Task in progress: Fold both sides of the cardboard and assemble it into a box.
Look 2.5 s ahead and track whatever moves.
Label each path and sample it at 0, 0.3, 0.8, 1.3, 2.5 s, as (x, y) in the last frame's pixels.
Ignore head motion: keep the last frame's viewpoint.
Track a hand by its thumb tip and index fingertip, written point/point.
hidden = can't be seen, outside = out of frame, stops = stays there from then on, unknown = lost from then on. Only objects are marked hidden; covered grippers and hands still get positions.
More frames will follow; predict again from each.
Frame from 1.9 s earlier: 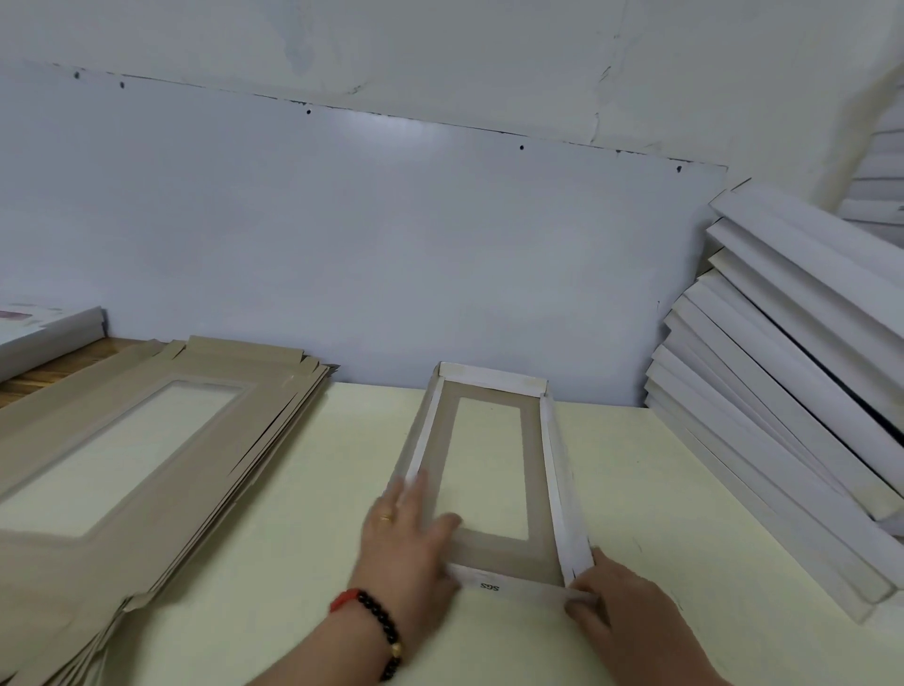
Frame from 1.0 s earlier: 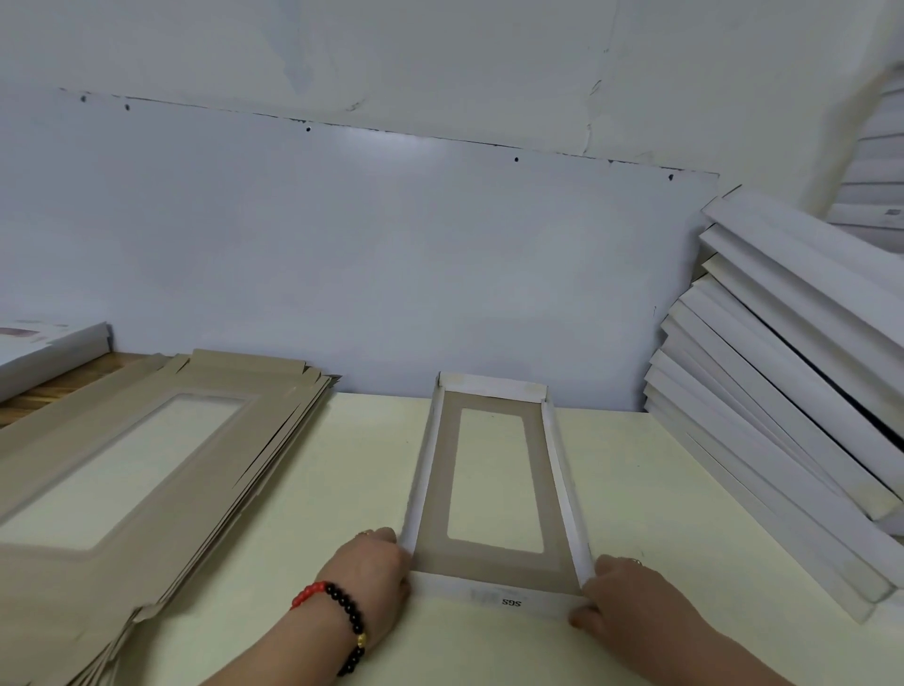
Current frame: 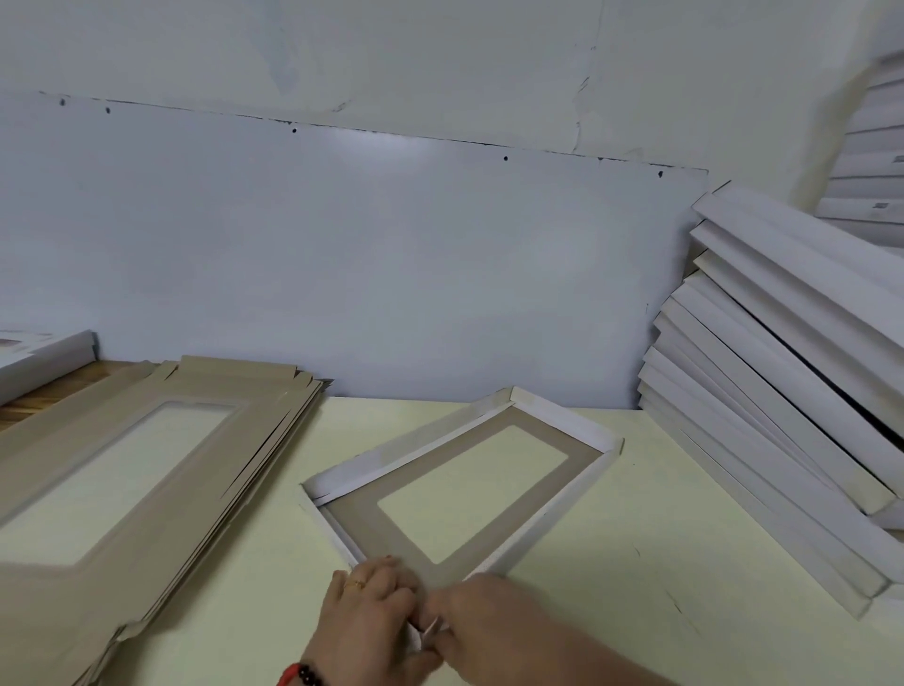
white folded box with window: (466, 498) (466, 495) (499, 516) (499, 526) (505, 532)
left hand: outside/(413, 651) (466, 627)/(452, 610) outside/(357, 672) (334, 619)/(336, 620) (318, 552)/(315, 538)
right hand: (434, 617)/(421, 615) (460, 604)/(459, 605) (586, 550)/(595, 563) (695, 549)/(684, 547) (732, 645)/(741, 637)

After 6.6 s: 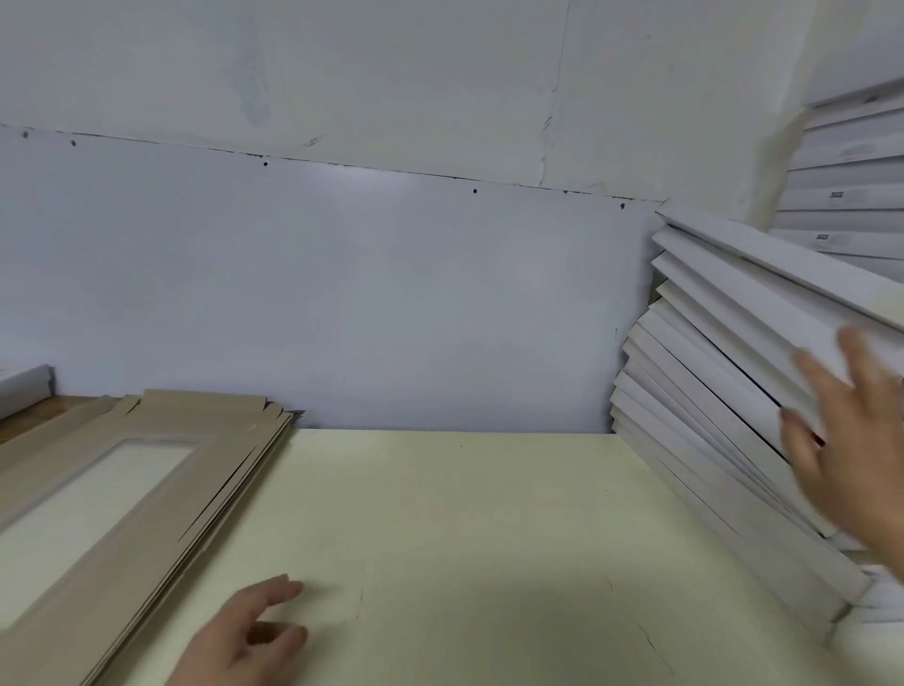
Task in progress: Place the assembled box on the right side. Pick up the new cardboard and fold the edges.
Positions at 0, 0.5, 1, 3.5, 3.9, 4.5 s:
flat brown cardboard sheet with window: (82, 526) (75, 525) (79, 523) hidden hidden (182, 425)

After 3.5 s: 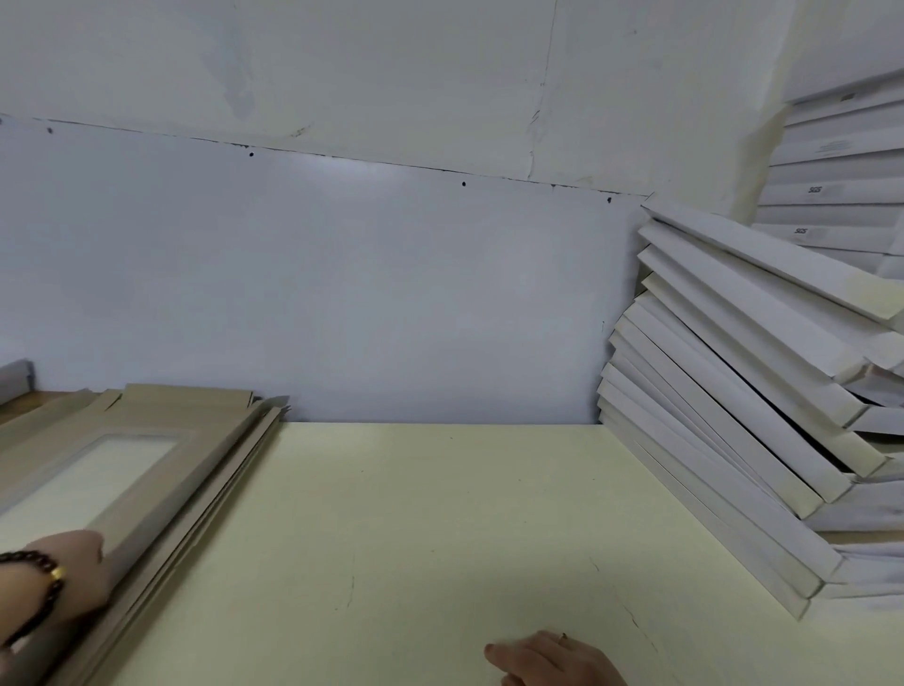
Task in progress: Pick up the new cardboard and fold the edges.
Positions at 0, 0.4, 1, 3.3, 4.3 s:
flat brown cardboard sheet with window: hidden hidden (169, 416) (430, 535) (431, 536)

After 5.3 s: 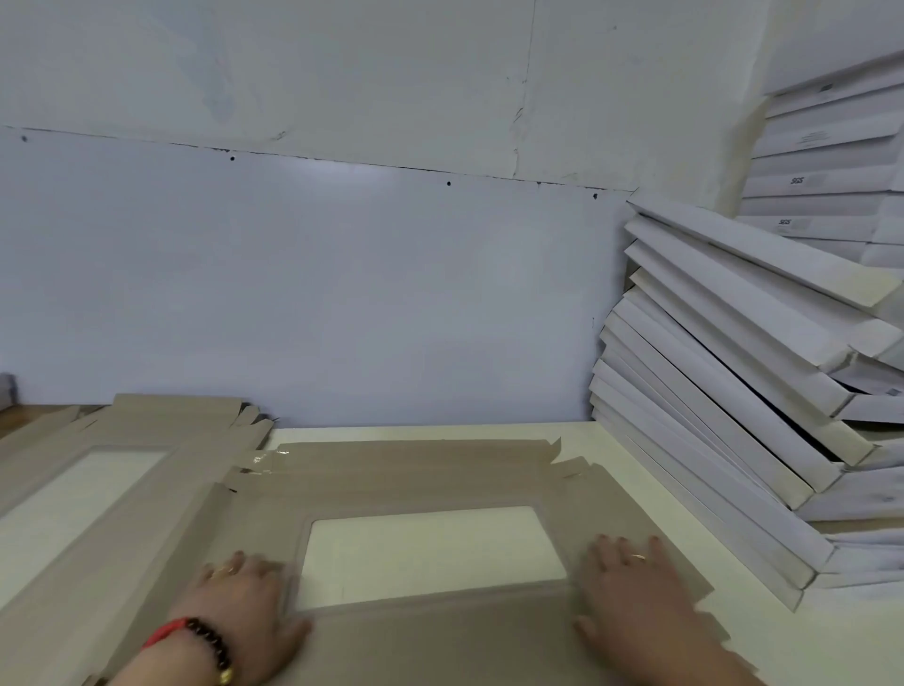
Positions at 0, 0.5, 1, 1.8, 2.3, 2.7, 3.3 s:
flat brown cardboard sheet with window: (431, 557) (432, 556) (427, 560) (453, 599) stops
left hand: (322, 609)/(293, 571) (384, 602)/(376, 543) (245, 549)/(204, 520) (236, 592)/(232, 504) (398, 595)/(389, 541) (299, 549)/(283, 502) (281, 552)/(279, 524)
right hand: (572, 601)/(583, 538) (442, 596)/(441, 539) (613, 546)/(637, 519) (669, 573)/(653, 511) (434, 597)/(431, 552) (603, 545)/(612, 507) (630, 543)/(639, 520)

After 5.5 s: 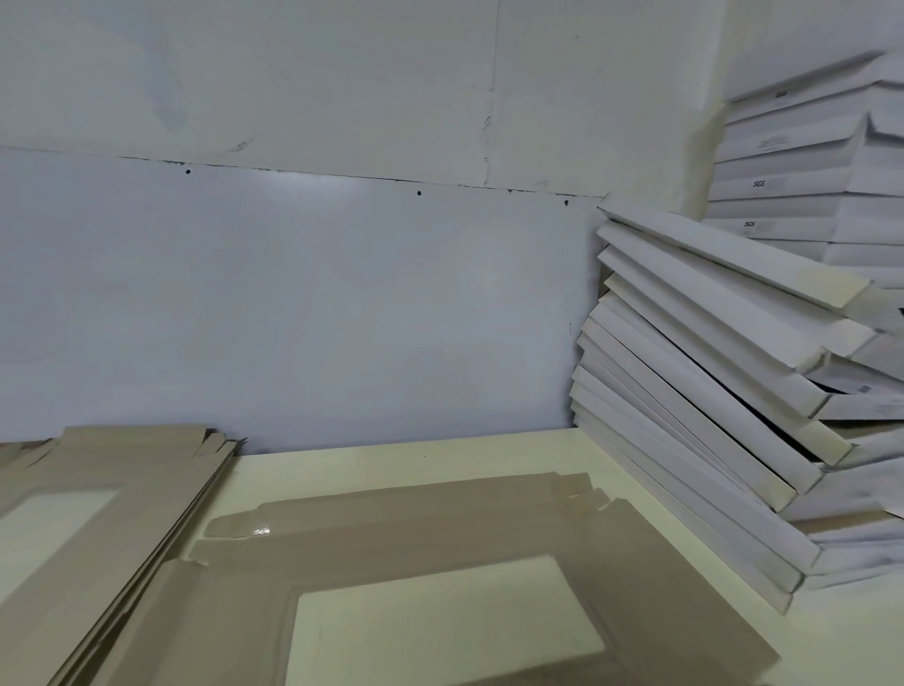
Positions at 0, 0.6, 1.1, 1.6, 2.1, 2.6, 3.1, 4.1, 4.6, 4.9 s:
flat brown cardboard sheet with window: (438, 627) (436, 623) (433, 618) (425, 599) (420, 595) (424, 587) stops

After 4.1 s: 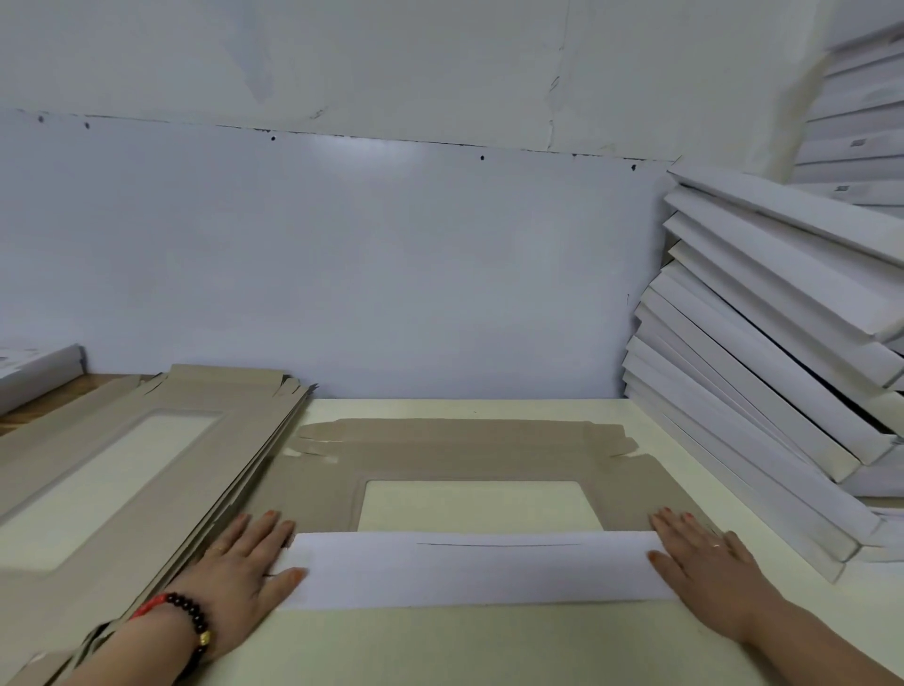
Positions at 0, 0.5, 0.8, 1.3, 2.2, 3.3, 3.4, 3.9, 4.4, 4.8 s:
left hand: (302, 564)/(291, 512) (337, 616)/(330, 528) (336, 596)/(340, 532) (424, 616)/(418, 600) (447, 581)/(442, 526) (406, 685)/(400, 661) outside/(414, 663) (390, 592)/(411, 579) (327, 559)/(341, 561) (446, 570)/(449, 515)
right hand: (656, 550)/(655, 509) (628, 571)/(618, 477) (650, 569)/(643, 537) outside/(555, 653) (455, 586)/(452, 530) (548, 645)/(554, 624) (527, 656)/(525, 623) (532, 651)/(544, 638) (604, 567)/(622, 589) (451, 569)/(446, 518)

